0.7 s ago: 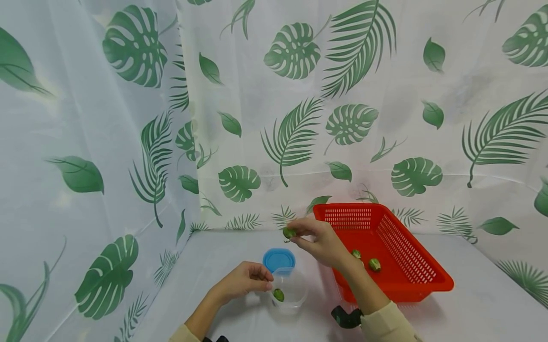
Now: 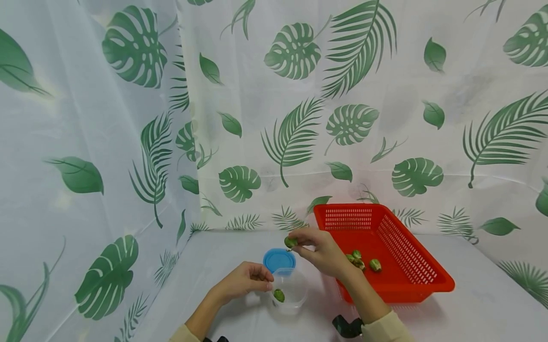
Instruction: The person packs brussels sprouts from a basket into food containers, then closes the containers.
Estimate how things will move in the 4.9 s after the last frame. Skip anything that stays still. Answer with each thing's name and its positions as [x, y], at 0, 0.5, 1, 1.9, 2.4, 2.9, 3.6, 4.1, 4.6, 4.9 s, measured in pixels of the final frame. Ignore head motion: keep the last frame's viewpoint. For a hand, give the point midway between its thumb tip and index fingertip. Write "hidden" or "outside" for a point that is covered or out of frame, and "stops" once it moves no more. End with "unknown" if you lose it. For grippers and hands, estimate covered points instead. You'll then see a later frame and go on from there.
green brussels sprout: [291, 242] [289, 246] [287, 256] [285, 264] [283, 270] [283, 277] [281, 282] stops
right hand: [298, 243] [297, 247] [295, 258] [293, 265] [291, 271] [291, 275] [291, 280] stops

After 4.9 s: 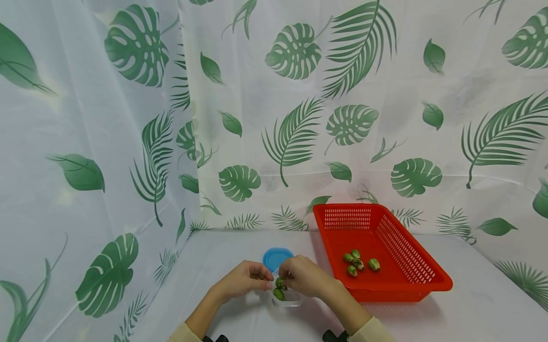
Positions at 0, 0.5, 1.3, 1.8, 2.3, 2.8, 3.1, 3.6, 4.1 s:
right hand: [291, 282] [290, 282] [292, 284] [292, 284] [291, 284] [292, 280] [292, 275] [292, 268] [297, 258]

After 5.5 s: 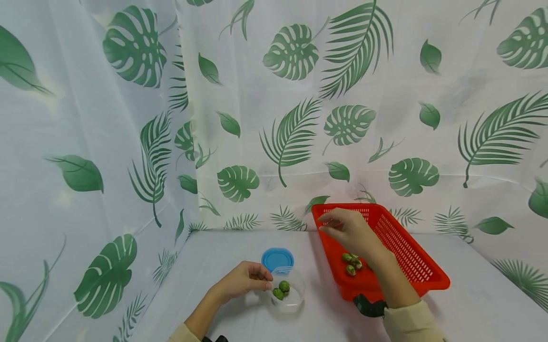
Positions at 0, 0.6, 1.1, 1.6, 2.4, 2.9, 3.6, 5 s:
right hand: [328, 226] [338, 217] [343, 215] [346, 214] [348, 219] [349, 220] [352, 226] [357, 243]

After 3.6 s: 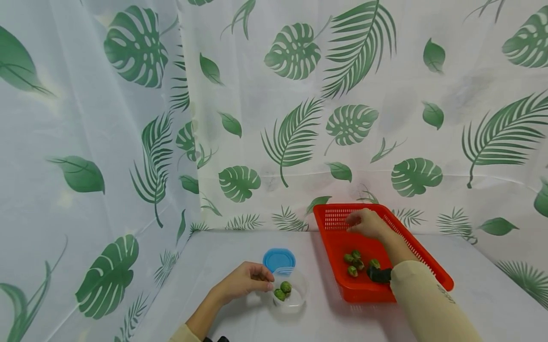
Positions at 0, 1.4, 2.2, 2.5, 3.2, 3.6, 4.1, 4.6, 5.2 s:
green brussels sprout: [356, 255] [356, 255] [356, 254] [355, 253] [356, 252] [355, 249] [353, 239] [351, 230] [340, 212]
right hand: [354, 226] [359, 244] [362, 252] [363, 252] [362, 250] [360, 247] [359, 238] [355, 229] [346, 211]

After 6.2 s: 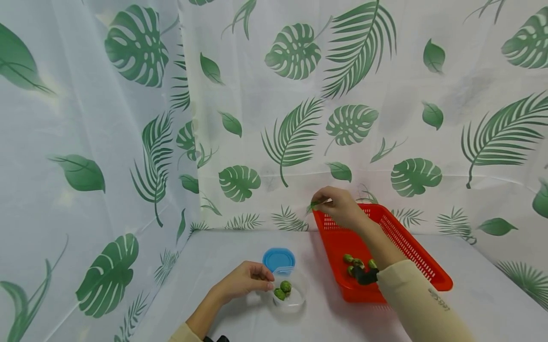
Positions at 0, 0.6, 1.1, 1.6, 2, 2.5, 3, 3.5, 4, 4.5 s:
green brussels sprout: [314, 205] [306, 212] [305, 219] [303, 229] [302, 233] [303, 237] [301, 246] [298, 252] [295, 260] [291, 268]
right hand: [322, 204] [314, 212] [311, 220] [309, 230] [309, 234] [311, 237] [308, 245] [305, 251] [302, 259] [298, 266]

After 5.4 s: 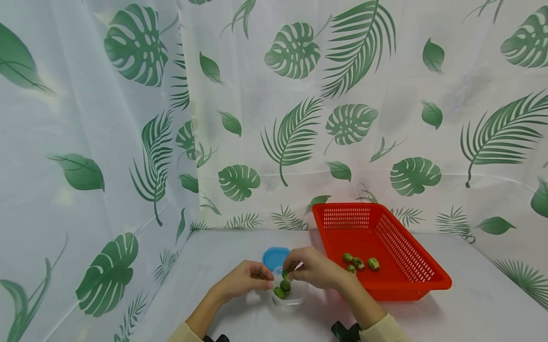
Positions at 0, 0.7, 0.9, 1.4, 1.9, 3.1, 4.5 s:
green brussels sprout: [287, 276] [287, 285] [288, 288] [287, 293] stops
right hand: [294, 275] [293, 283] [293, 285] [292, 291] [291, 293] [291, 294] [296, 272]

